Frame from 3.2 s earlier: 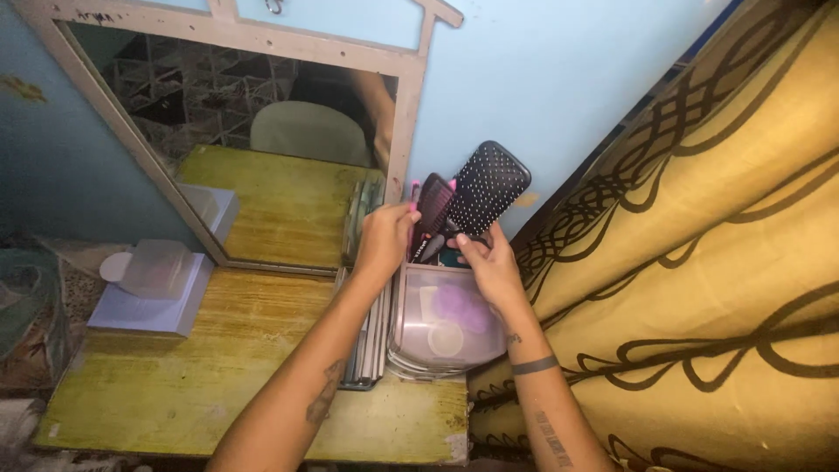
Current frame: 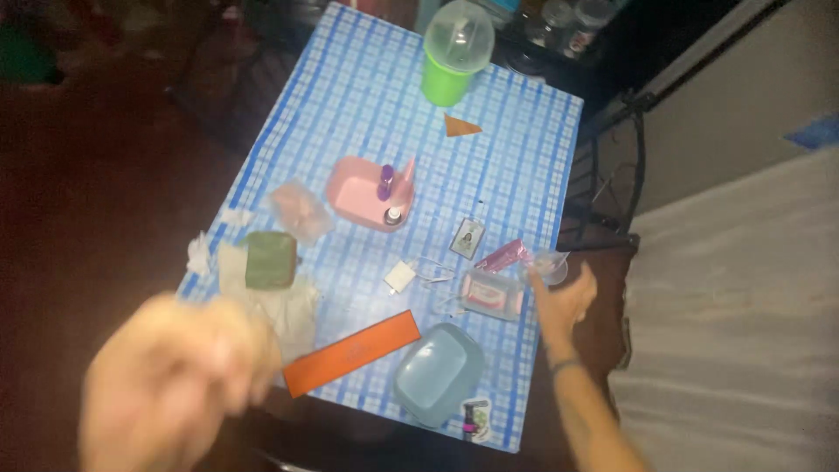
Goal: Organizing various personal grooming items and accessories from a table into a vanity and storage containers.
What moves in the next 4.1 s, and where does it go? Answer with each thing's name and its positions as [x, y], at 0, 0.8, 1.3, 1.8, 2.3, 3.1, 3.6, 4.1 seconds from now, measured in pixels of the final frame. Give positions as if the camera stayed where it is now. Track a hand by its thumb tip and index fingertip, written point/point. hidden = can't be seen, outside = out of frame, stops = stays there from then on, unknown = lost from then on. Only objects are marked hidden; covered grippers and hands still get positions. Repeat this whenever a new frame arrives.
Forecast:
pink plastic tray: [368, 194] [368, 194] [368, 194] [368, 194] [368, 194] [378, 195] [379, 246] outside
clear round bottle: [548, 267] [381, 211] [366, 198] stops
shiny pink sachet: [501, 257] [501, 257] [501, 257] [496, 263] [386, 183] [355, 162] stops
left hand: [190, 340]/[219, 326] [364, 229]/[366, 180] [372, 209]/[362, 177] [337, 240]/[330, 220] [375, 179]/[383, 173] [265, 203]/[261, 193] [253, 308]/[256, 294] outside
right hand: [529, 276]/[579, 264] [348, 220]/[410, 155] [526, 250]/[555, 248] [511, 250]/[521, 246] [393, 195]/[414, 153] [413, 209]/[409, 210] [429, 254]/[429, 257] [317, 460]/[318, 454]

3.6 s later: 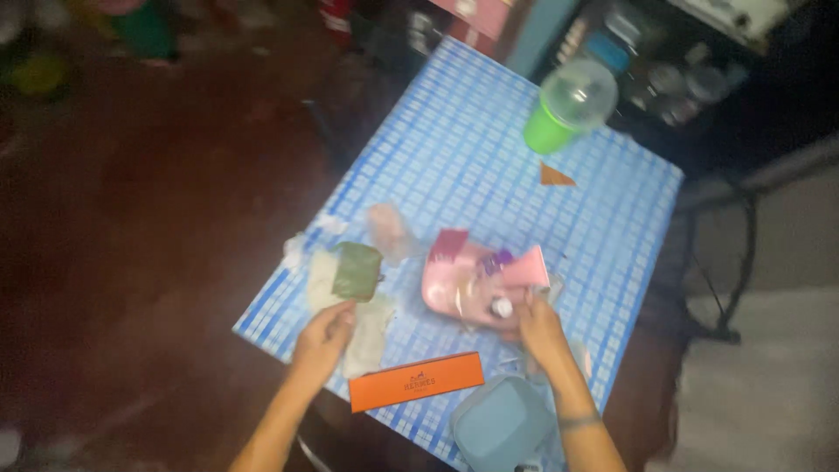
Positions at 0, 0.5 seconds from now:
pink plastic tray: [472, 285] outside
left hand: [349, 322]/[351, 307] outside
right hand: [519, 302]/[515, 304] outside

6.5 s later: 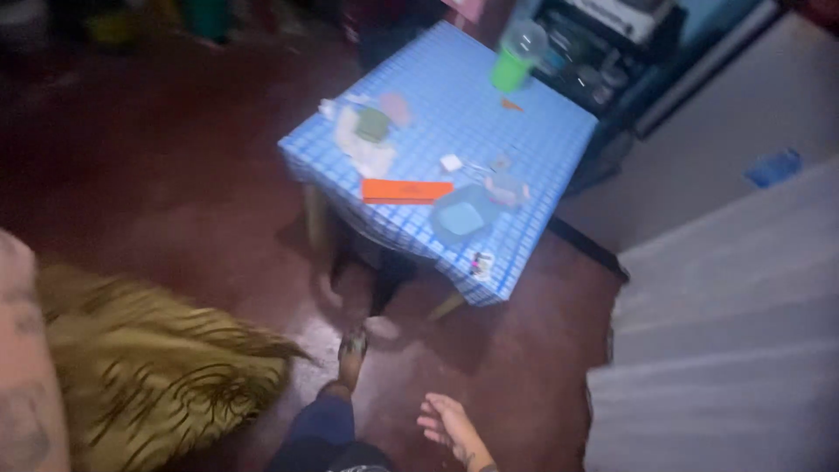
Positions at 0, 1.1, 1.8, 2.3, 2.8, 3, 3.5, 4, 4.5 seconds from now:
blue plastic tray: [464, 214] [439, 200] [477, 219] stops
clear box with pink clips: [507, 189] [507, 189] [507, 189] [525, 174] [494, 214] [495, 212] [480, 213] stops
white printed card: [482, 265] [530, 277] [504, 281] [498, 281] [495, 276] stops
small black and pink cosmetic tube: [476, 265] hidden [516, 277] [509, 276] [506, 268] [505, 264] [491, 259] hidden hidden
left hand: outside [434, 202]/[441, 208] [483, 182]/[486, 159] [521, 182]/[530, 150] [493, 220]/[503, 191] [492, 206]/[500, 193] [455, 175]/[458, 169] [500, 171]/[502, 164] [489, 193]/[494, 190]
right hand: [436, 401]/[427, 397] [529, 276]/[525, 275] [510, 272]/[508, 280] [501, 273]/[511, 275] [499, 266]/[511, 267] [499, 261]/[511, 264] [511, 235]/[526, 238] [515, 191]/[524, 189] [486, 222]/[499, 219]

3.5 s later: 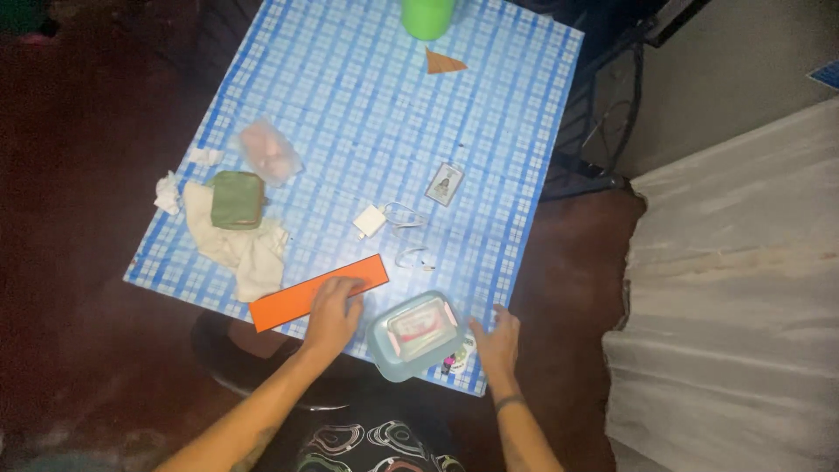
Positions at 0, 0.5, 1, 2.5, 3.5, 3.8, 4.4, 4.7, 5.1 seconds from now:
frosted bag with pink item: [269, 151] [269, 151] [269, 151] [297, 254] [284, 286] [328, 303] [407, 325] [400, 316] [405, 313]
left hand: [359, 297]/[362, 282] [421, 292]/[424, 268] [416, 312]/[424, 298] [262, 214]/[274, 208] [240, 283]/[248, 280] [302, 310]/[310, 293] [376, 328]/[381, 319] [376, 336]/[387, 298] [251, 220]/[207, 201]
right hand: [470, 318]/[493, 307] [456, 292]/[470, 280] [426, 336]/[448, 307] [299, 279]/[328, 231] [299, 254]/[287, 250] [341, 272]/[335, 260] [407, 344]/[429, 309] [412, 325]/[416, 306] [425, 321]/[423, 310]

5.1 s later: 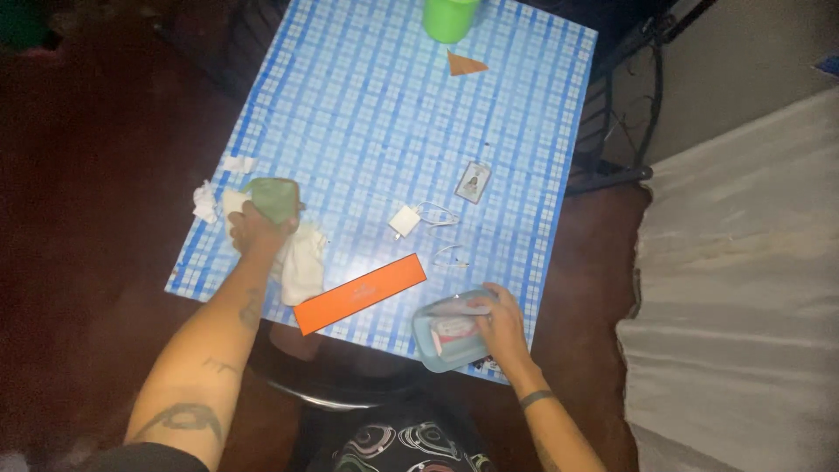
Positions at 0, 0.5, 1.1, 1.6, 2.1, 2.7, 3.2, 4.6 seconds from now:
green zip pouch: [274, 201] [317, 230] [432, 352] [436, 347] [430, 343] stops
white printed card: [498, 354] [498, 354] [498, 354] [498, 354] [498, 354] [498, 354] [498, 354] [506, 336]
left hand: [294, 224]/[250, 207] [314, 242]/[314, 229] [416, 333]/[433, 331] [419, 326]/[422, 327] [430, 355]/[441, 318] [358, 306]/[350, 273] [403, 241]/[400, 213] [424, 354]/[411, 321]
right hand: [476, 314]/[473, 304] [484, 303]/[479, 294] [448, 369]/[448, 342] [457, 373]/[451, 338] [449, 357]/[450, 338] [435, 353]/[450, 340] [510, 366]/[536, 359] [491, 338]/[488, 329]

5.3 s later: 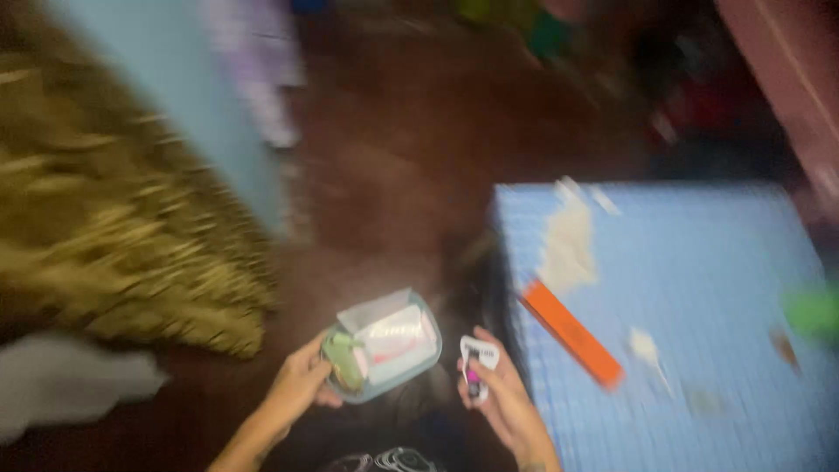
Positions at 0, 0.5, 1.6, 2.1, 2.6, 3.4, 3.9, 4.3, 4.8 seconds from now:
blue plastic tray: [383, 347] [145, 466] outside outside stops
white printed card: [478, 363] [232, 376] [44, 306] [33, 262] outside [6, 48] [6, 48] hidden hidden
small black and pink cosmetic tube: [473, 375] [245, 380] [22, 312] hidden hidden outside outside hidden hidden
left hand: [333, 360]/[334, 329] outside outside outside outside outside outside outside outside
right hand: [477, 361]/[475, 334] [217, 376]/[208, 369] [8, 298]/[26, 290] outside/[14, 236] outside outside outside outside outside

